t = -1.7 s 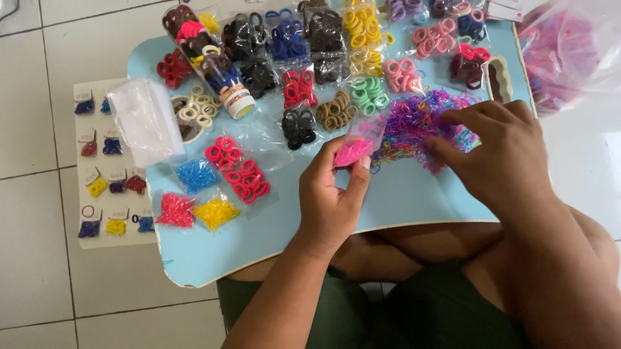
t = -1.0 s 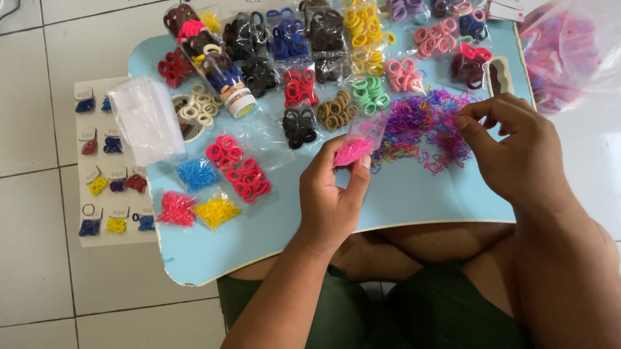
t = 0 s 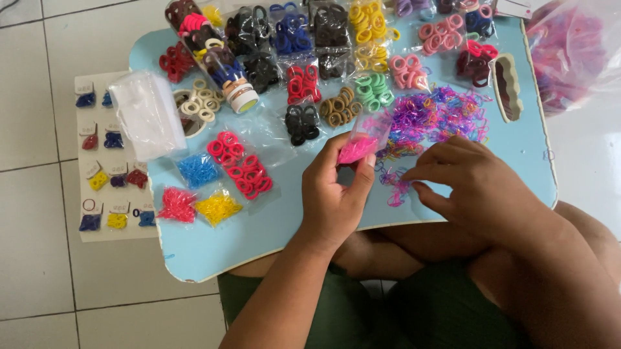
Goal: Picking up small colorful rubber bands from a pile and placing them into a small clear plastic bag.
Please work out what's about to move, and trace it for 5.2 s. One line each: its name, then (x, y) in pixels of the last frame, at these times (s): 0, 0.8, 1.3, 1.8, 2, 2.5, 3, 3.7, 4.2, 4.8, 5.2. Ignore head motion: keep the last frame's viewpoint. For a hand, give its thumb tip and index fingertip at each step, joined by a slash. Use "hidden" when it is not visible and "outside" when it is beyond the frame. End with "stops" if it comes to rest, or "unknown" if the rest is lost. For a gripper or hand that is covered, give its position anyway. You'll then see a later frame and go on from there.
right hand: (416, 187)/(403, 181) (424, 191)/(413, 183) (428, 195)/(414, 186) (428, 192)/(411, 185) (411, 205)/(396, 200) (404, 205)/(395, 200) (407, 202)/(403, 197) (411, 191)/(409, 190) (415, 193)/(418, 209) (403, 199)/(405, 201) (402, 196)/(404, 198)

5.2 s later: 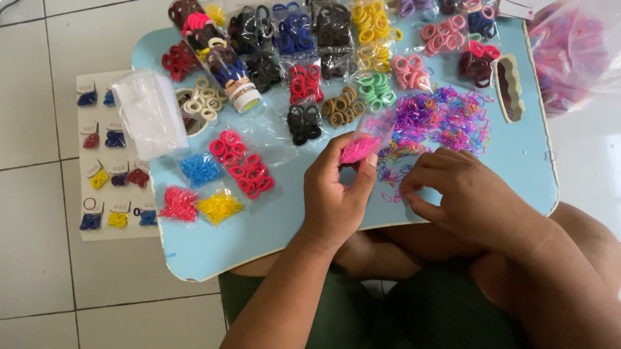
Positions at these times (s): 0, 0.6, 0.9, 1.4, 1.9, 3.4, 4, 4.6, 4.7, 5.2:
right hand: (404, 196)/(406, 198) (406, 193)/(402, 193) (415, 197)/(409, 193) (404, 193)/(395, 190) (418, 169)/(409, 152) (439, 165)/(431, 162) (424, 170)/(424, 168) (416, 189)/(408, 185) stops

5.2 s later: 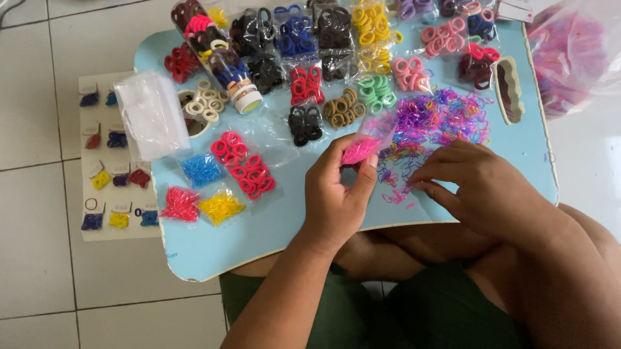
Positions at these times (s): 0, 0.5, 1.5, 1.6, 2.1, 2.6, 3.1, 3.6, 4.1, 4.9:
right hand: (417, 189)/(411, 185) (415, 190)/(413, 189) (423, 174)/(424, 172) (424, 165)/(423, 163) (396, 182)/(396, 176) (407, 169)/(410, 166) (423, 156)/(419, 154) (420, 160)/(419, 158) (405, 189)/(398, 185) (408, 182)/(395, 180)

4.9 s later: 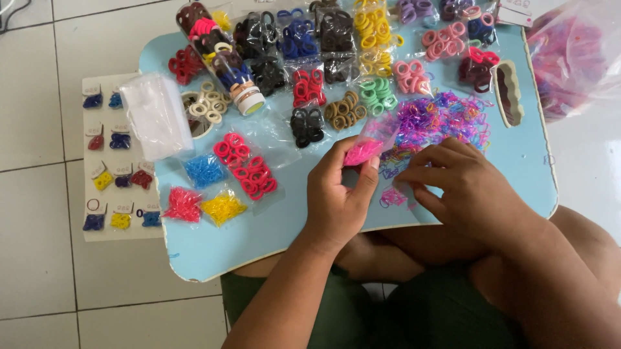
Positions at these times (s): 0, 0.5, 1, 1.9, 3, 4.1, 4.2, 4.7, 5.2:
small clear plastic bag of pink rubber bands: (369, 145) (370, 146) (369, 146) (369, 146) (369, 146) (369, 146) (370, 146) (375, 149) (407, 171)
small bunch of pink rubber bands: (393, 198) (393, 198) (393, 198) (390, 197) hidden (387, 195) (387, 195) (394, 189) (446, 175)
left hand: (374, 159)/(372, 144) (374, 159)/(372, 144) (373, 160)/(371, 145) (373, 159)/(373, 145) (373, 160)/(372, 144) (373, 161)/(371, 143) (373, 161)/(372, 144) (382, 165)/(376, 145) (393, 182)/(402, 159)
right hand: (408, 184)/(396, 182) (402, 188)/(400, 187) (415, 169)/(412, 166) (385, 218)/(396, 218) (384, 208)/(384, 208) (391, 211)/(388, 191) (387, 205)/(386, 190) (396, 192)/(395, 189) (452, 175)/(454, 173)

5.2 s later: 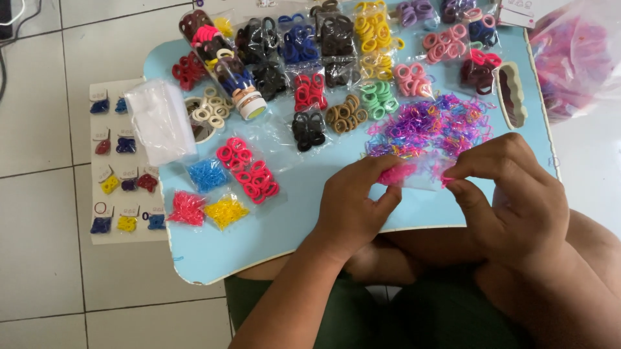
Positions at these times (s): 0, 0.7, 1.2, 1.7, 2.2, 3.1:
small clear plastic bag of pink rubber bands: (408, 174) (408, 173) (409, 174) (408, 169) (374, 156) (365, 154)
left hand: (394, 184)/(402, 162) (396, 185)/(402, 160) (396, 185)/(403, 162) (393, 185)/(398, 159) (387, 174)/(391, 165) (378, 167)/(383, 158)
right hand: (451, 178)/(453, 176) (443, 164)/(446, 161) (448, 166)/(447, 164) (467, 175)/(462, 165) (426, 191)/(420, 178) (438, 180)/(421, 174)

